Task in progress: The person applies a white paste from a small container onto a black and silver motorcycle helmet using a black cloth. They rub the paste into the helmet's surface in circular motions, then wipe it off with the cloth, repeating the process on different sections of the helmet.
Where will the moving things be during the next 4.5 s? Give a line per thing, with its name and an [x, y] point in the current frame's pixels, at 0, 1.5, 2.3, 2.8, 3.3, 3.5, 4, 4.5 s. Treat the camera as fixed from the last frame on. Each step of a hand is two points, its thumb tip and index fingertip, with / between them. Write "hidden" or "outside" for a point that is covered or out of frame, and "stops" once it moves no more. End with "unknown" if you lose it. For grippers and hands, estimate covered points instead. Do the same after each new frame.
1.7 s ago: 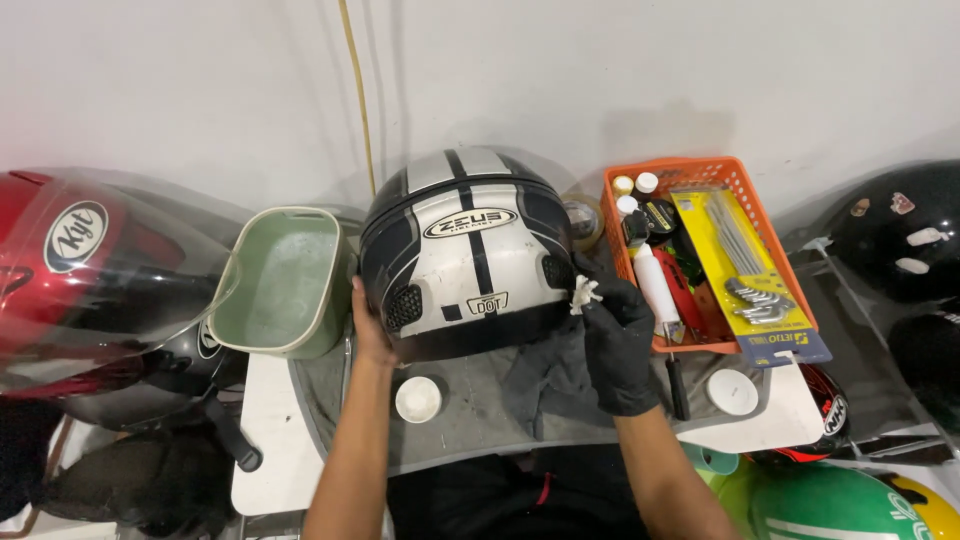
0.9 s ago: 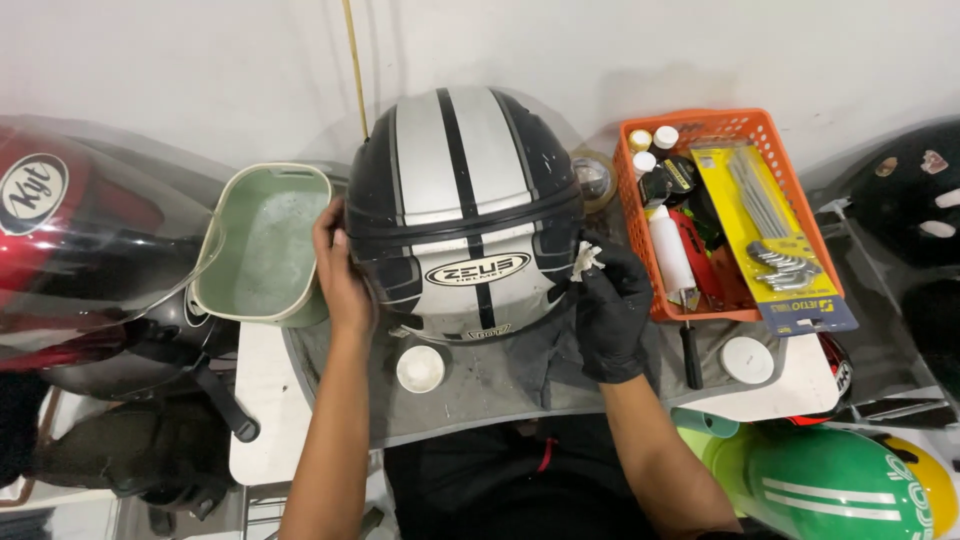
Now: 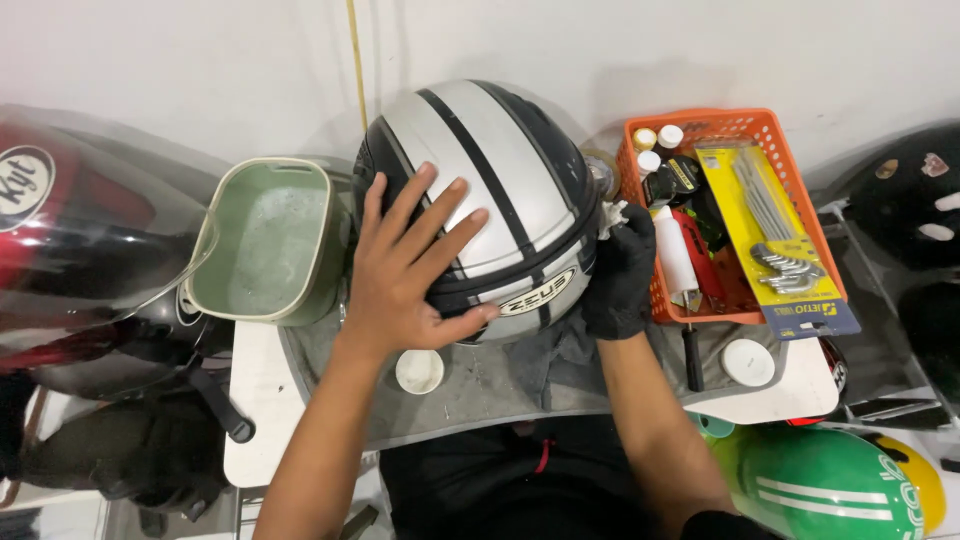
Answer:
crumpled white tissue wad: [612, 218] [574, 279] [568, 286] [564, 298] [557, 291] [562, 294] [565, 290] [559, 295]
left hand: [501, 307]/[484, 215] [487, 201]/[472, 94] [483, 197]/[470, 93] stops
right hand: [617, 232]/[623, 208] [591, 298]/[578, 284] [572, 285]/[574, 284] [560, 300]/[564, 293] [558, 304]/[563, 309] [566, 298]/[565, 297] [575, 292]/[583, 285] [566, 303]/[576, 291]

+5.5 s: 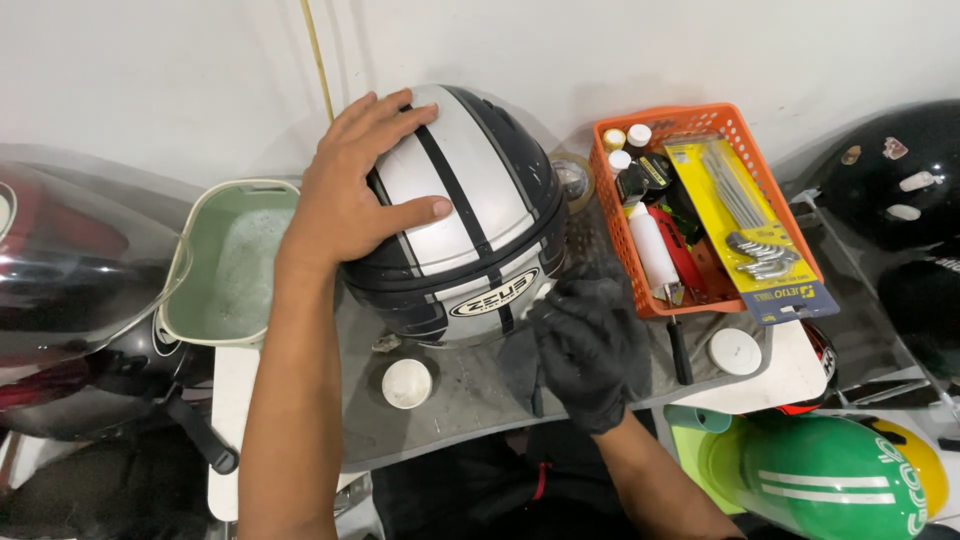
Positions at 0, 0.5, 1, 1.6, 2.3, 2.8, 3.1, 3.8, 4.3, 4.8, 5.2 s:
crumpled white tissue wad: [540, 294] [540, 293] [546, 287] [539, 294] [539, 295] [531, 299] [553, 278] [482, 314] [538, 304] [551, 296] [534, 307]
right hand: [536, 308]/[541, 309] [535, 310]/[539, 301] [544, 294]/[553, 292] [531, 303]/[544, 303] [531, 297]/[541, 306] [521, 310]/[532, 314] [551, 288]/[558, 287] [484, 339]/[475, 325] [535, 324]/[533, 318] [546, 307]/[554, 304] [523, 325]/[532, 317]

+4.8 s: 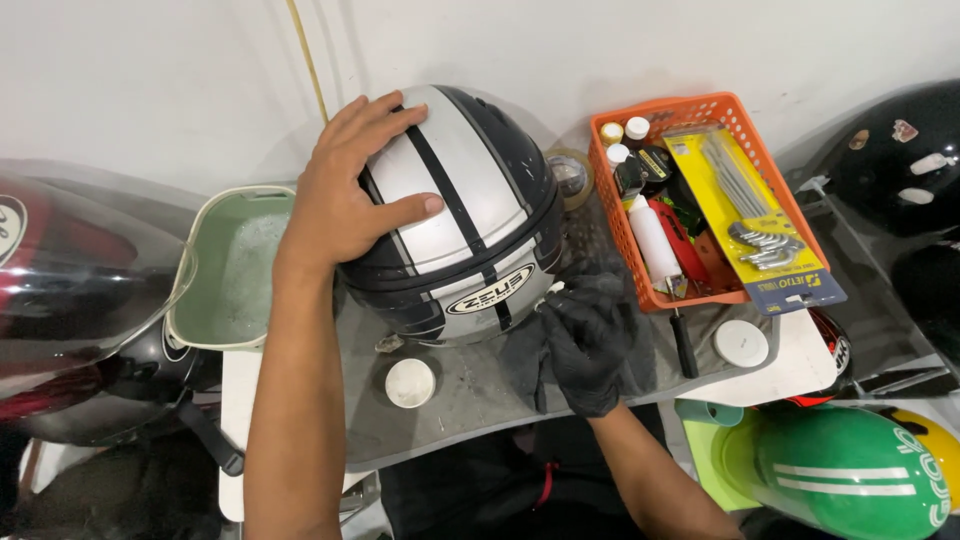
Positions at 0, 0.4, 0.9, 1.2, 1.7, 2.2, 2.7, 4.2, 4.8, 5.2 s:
crumpled white tissue wad: [550, 293] [532, 304] [527, 312] [524, 323] [535, 313] [538, 309] [575, 325] [592, 264] [603, 246] [578, 360]
left hand: [441, 204]/[423, 112] [442, 203]/[422, 111] [440, 205]/[421, 114] [441, 206]/[423, 113] [438, 206]/[420, 112] [438, 205]/[421, 114] [439, 202]/[422, 111] [376, 225]/[322, 167] [373, 238]/[309, 177] [412, 403]/[381, 350]
right hand: [545, 303]/[553, 300] [522, 322]/[530, 313] [513, 320]/[518, 316] [515, 335]/[523, 330] [530, 317]/[537, 314] [528, 321]/[537, 322] [582, 330]/[582, 303] [597, 259]/[593, 237] [604, 238]/[603, 216] [589, 352]/[588, 333]

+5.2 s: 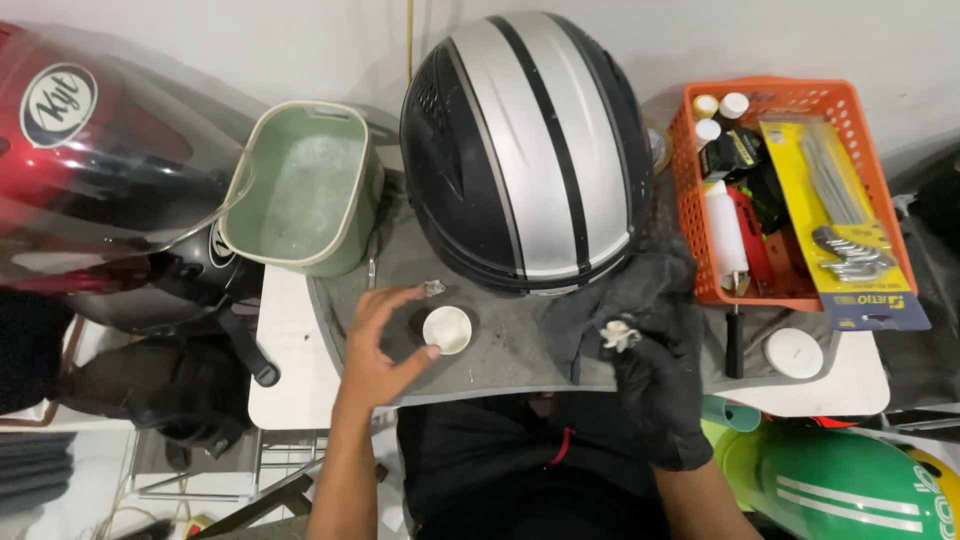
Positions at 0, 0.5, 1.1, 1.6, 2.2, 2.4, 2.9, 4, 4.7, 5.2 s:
crumpled white tissue wad: [618, 336] [539, 328] [505, 333] [436, 341] [323, 315] [323, 317] [338, 310] stops
dark gray cloth: [618, 300] [618, 300] [618, 300] [618, 300] [618, 300] [618, 300] [618, 300] [618, 300] [633, 312] [643, 310]
left hand: [446, 347]/[424, 289] [407, 300]/[414, 280] [416, 296]/[418, 283] [443, 350]/[434, 335] [327, 320]/[319, 315] [326, 323]/[315, 312] [407, 339]/[386, 313] [531, 390]/[531, 381] [557, 370]/[582, 361] [608, 344]/[608, 341]
right hand: [633, 330]/[635, 311] [556, 334]/[546, 308] [511, 331]/[508, 311] [453, 354]/[446, 328] [622, 376]/[617, 387] [658, 367]/[643, 380] [668, 365]/[663, 390] [556, 388]/[577, 375] [579, 367]/[586, 353] [608, 368]/[622, 352]

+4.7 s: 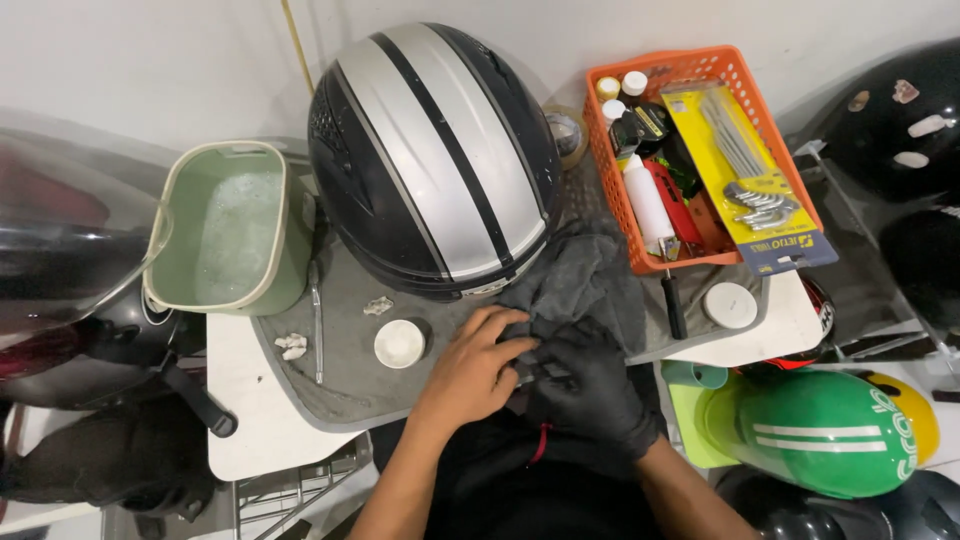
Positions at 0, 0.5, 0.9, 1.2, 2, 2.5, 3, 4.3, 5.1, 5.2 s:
small white paste jar: [399, 343] [399, 343] [399, 343] [399, 343] [399, 343] [399, 343] [399, 343] [399, 348] [461, 353] [462, 352]
left hand: [511, 362]/[533, 348] [547, 327]/[547, 324] [541, 336]/[543, 334] [518, 327]/[524, 326] [533, 347]/[535, 344] [473, 379]/[467, 362] [531, 340]/[540, 340] [425, 361]/[389, 325] [463, 347]/[443, 350] [463, 345]/[444, 350]
right hand: [530, 355]/[536, 340] [554, 350]/[566, 333] [565, 326]/[563, 323] [538, 407]/[577, 251] [553, 353]/[557, 334] [543, 339]/[545, 328] [568, 347]/[579, 317] [532, 357]/[535, 335] [483, 392]/[466, 373] [481, 389]/[463, 373]

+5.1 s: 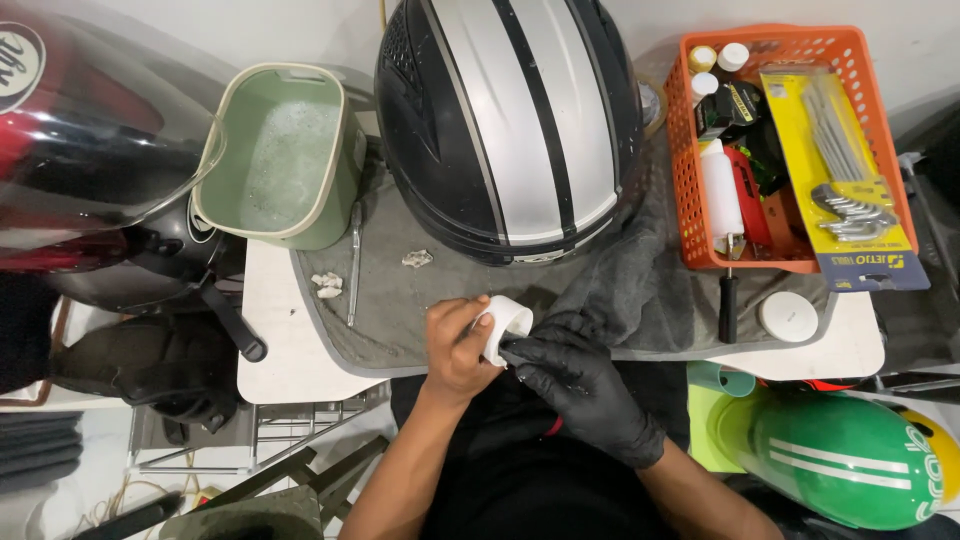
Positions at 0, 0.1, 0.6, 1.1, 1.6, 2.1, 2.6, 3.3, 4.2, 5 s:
dark gray cloth: [618, 293] [618, 292] [618, 288] [620, 275] [622, 275] [627, 267] [626, 266] [636, 254] [620, 259] [635, 253]
small white paste jar: [506, 327] [506, 327] [497, 319] [470, 318] [452, 306] stops
left hand: [503, 321]/[485, 321] [503, 318]/[486, 320] [491, 300]/[482, 307] [497, 337]/[462, 291] [477, 332]/[439, 271] [479, 326]/[443, 273] [476, 337]/[434, 272] [545, 111]/[532, 45] [574, 92]/[567, 14] [579, 92]/[568, 13]
right hand: [520, 370]/[506, 348] [519, 368]/[504, 348] [538, 335]/[524, 329] [633, 304]/[626, 282] [629, 263]/[640, 238] [616, 260]/[616, 239] [617, 259]/[616, 234] [610, 267]/[604, 237] [608, 264]/[611, 233] [591, 264]/[595, 237]

